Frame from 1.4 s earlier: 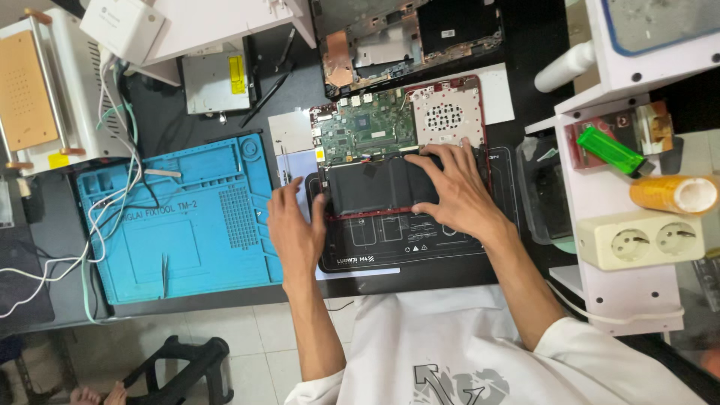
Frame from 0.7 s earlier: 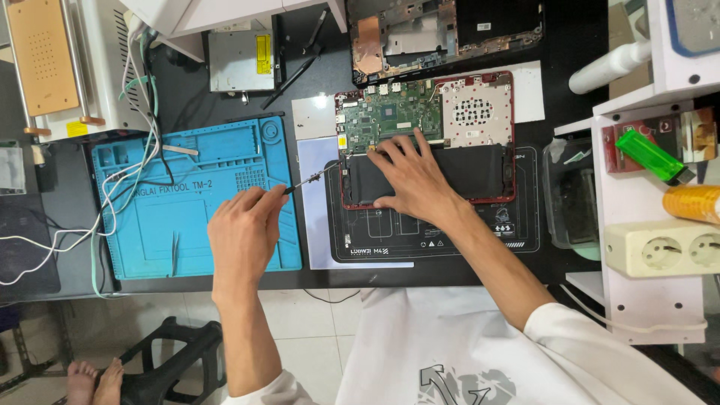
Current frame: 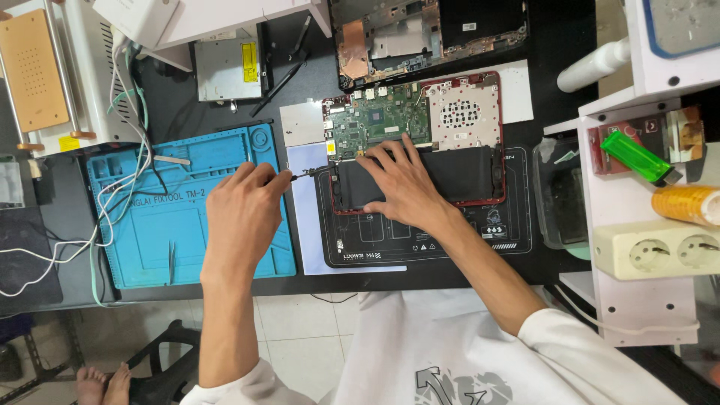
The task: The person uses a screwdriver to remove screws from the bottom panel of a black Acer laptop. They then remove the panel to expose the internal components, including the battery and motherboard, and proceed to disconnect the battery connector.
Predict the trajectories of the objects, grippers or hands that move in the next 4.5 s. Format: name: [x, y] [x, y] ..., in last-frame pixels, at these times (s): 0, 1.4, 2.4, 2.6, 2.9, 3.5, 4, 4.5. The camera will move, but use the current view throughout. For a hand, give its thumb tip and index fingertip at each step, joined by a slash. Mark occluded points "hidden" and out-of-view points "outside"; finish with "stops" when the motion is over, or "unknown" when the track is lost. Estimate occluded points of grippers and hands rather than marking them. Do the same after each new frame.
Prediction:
black precision screwdriver: [299, 175] [310, 162] [313, 164] [314, 160] [312, 163] [337, 173] [415, 175] [466, 150]
left hand: [276, 188]/[286, 178] [299, 166]/[294, 163] [309, 166]/[294, 157] [302, 167]/[295, 151] [308, 164]/[291, 158] [323, 174]/[306, 175] [404, 171]/[389, 169] [458, 147]/[442, 143]
right hand: [367, 214]/[359, 160] [365, 213]/[358, 159] [367, 211]/[359, 156] [366, 211]/[360, 156] [367, 210]/[360, 154] [381, 181]/[380, 171] [444, 179]/[441, 170] [473, 187]/[509, 154]

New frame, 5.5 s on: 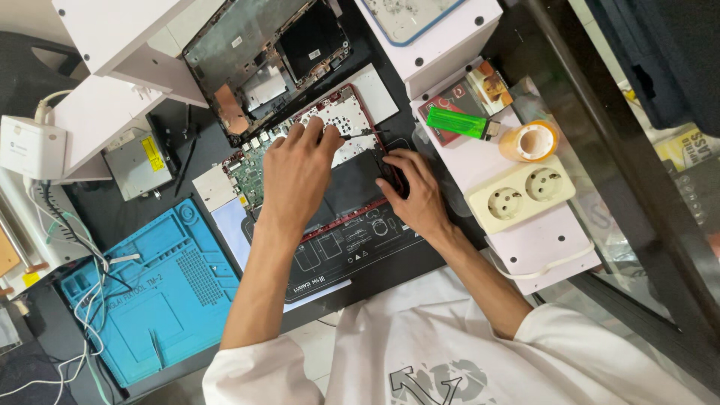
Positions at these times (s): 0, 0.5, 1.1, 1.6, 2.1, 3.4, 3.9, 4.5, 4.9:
black precision screwdriver: [348, 137] [325, 162] [328, 179] [333, 180] [326, 156] [366, 145] stops
left hand: [340, 143]/[327, 144] [312, 162]/[299, 166] [314, 177]/[302, 183] [319, 176]/[307, 182] [317, 157]/[304, 162] [339, 142]/[336, 138] [341, 146]/[337, 143] [345, 154]/[334, 148] [332, 156]/[334, 143]
right hand: [380, 182]/[388, 158] [388, 166]/[394, 147] [381, 172]/[379, 163] [376, 183]/[373, 166] [373, 191]/[380, 160] [374, 200]/[379, 162] stops

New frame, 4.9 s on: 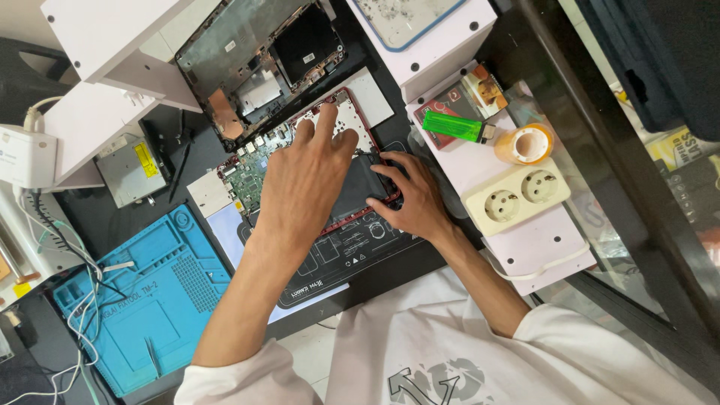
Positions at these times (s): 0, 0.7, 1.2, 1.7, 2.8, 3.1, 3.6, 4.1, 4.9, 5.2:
black precision screwdriver: [359, 154] [350, 154] [315, 190] [277, 224] [186, 271] [180, 272] [187, 289] [189, 289] [169, 277] [169, 277]
flat black laptop battery: [351, 188] [351, 188] [351, 188] [351, 188] [351, 188] [351, 188] [224, 241] [220, 249] [222, 257] [206, 254]
left hand: [326, 162]/[328, 149] [334, 163]/[325, 153] [324, 178]/[311, 179] [308, 196]/[297, 196] [282, 238]/[281, 240] [244, 258]/[251, 261] [249, 284]/[251, 286] [259, 280]/[255, 284] [271, 258]/[272, 249] [274, 260]/[271, 251]
right hand: [371, 202]/[375, 168] [373, 201]/[376, 166] [384, 184]/[384, 167] [390, 179]/[389, 174] [351, 203]/[343, 189] [361, 211]/[343, 162] [366, 225]/[334, 168] [361, 223]/[336, 179] [388, 201]/[383, 192] [390, 196]/[381, 190]

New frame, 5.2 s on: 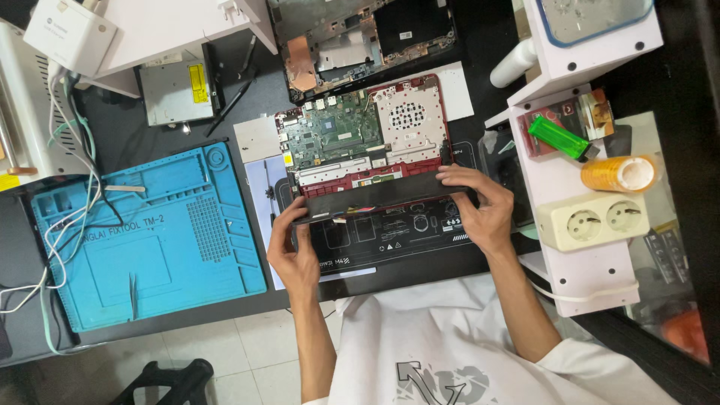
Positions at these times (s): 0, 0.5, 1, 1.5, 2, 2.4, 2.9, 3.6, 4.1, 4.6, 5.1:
flat black laptop battery: [377, 197] [378, 194] [378, 204] [379, 218] [382, 219] [381, 219] [378, 218] [374, 215] [381, 221] [386, 233] [386, 227]
left hand: [306, 220]/[305, 210] [306, 221]/[302, 208] [304, 222]/[301, 218] [300, 225]/[308, 223] [301, 220]/[314, 217] [300, 220]/[312, 217] [300, 222]/[311, 217] [295, 225]/[307, 219] [295, 228]/[309, 221] [299, 229]/[312, 232] [303, 228]/[311, 226]
right hand: [450, 190]/[447, 180] [453, 189]/[449, 177] [448, 188]/[452, 177] [444, 184]/[451, 168] outside [485, 396]/[509, 398] [498, 372]/[523, 376] [438, 184]/[445, 162] [453, 194]/[454, 188] [464, 211]/[463, 204] [460, 193]/[460, 190]

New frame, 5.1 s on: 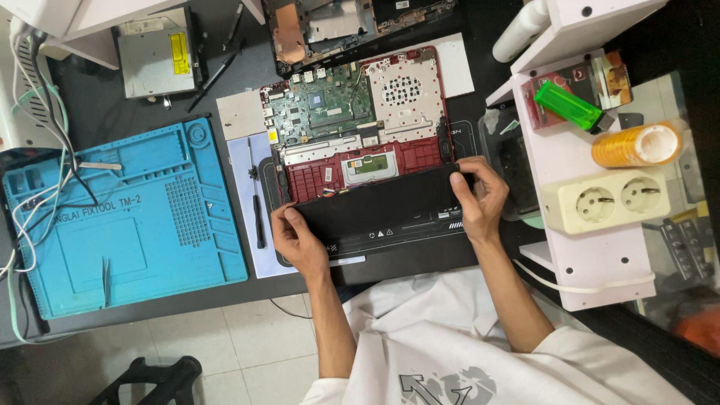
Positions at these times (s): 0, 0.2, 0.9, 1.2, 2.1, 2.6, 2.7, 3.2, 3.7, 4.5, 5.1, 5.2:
black precision screwdriver: [257, 202] [257, 202] [257, 202] [257, 202] [287, 160] [317, 143] [338, 140] hidden hidden [399, 134] [390, 138] [388, 142]
left hand: [289, 209]/[299, 208] [285, 212]/[299, 214] [295, 205]/[292, 197] [259, 215]/[244, 212] [310, 162]/[304, 157] [319, 160]/[336, 140] [332, 156]/[350, 139] [377, 133]/[378, 123] [375, 131]/[374, 126] [370, 138]/[373, 126] [361, 141]/[359, 139] [370, 139]/[360, 138]
right hand: [455, 175]/[456, 172] [459, 185]/[458, 184] [456, 175]/[452, 174] [454, 169]/[451, 170] [445, 166]/[444, 161] [445, 164]/[444, 159] [445, 163]/[444, 158] [445, 164]/[443, 158] [445, 163]/[444, 156] [394, 162]/[392, 153] [400, 155]/[405, 139] [397, 153]/[403, 142]

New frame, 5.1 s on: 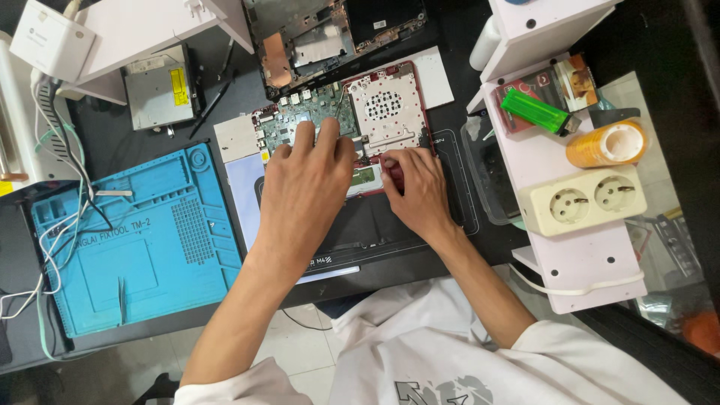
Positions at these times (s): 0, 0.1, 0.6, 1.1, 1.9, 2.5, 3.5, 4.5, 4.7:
black precision screwdriver: [360, 160] [357, 164] [356, 162] [368, 158] [367, 157] [324, 162] [312, 174] [353, 162] [355, 161]
left hand: [335, 164]/[331, 162] [341, 162]/[331, 162] [338, 159]/[331, 156] [341, 159]/[340, 155] [337, 157]/[337, 151] [314, 167]/[303, 161] [288, 189]/[291, 178] [326, 164]/[326, 157] [325, 169]/[327, 157]
right hand: [385, 175]/[388, 160] [382, 173]/[386, 163] [381, 174]/[381, 163] [379, 173]/[381, 162] [378, 172]/[381, 162] [372, 175]/[375, 166] [372, 183]/[365, 157] [373, 184]/[367, 163] [373, 184]/[368, 163]

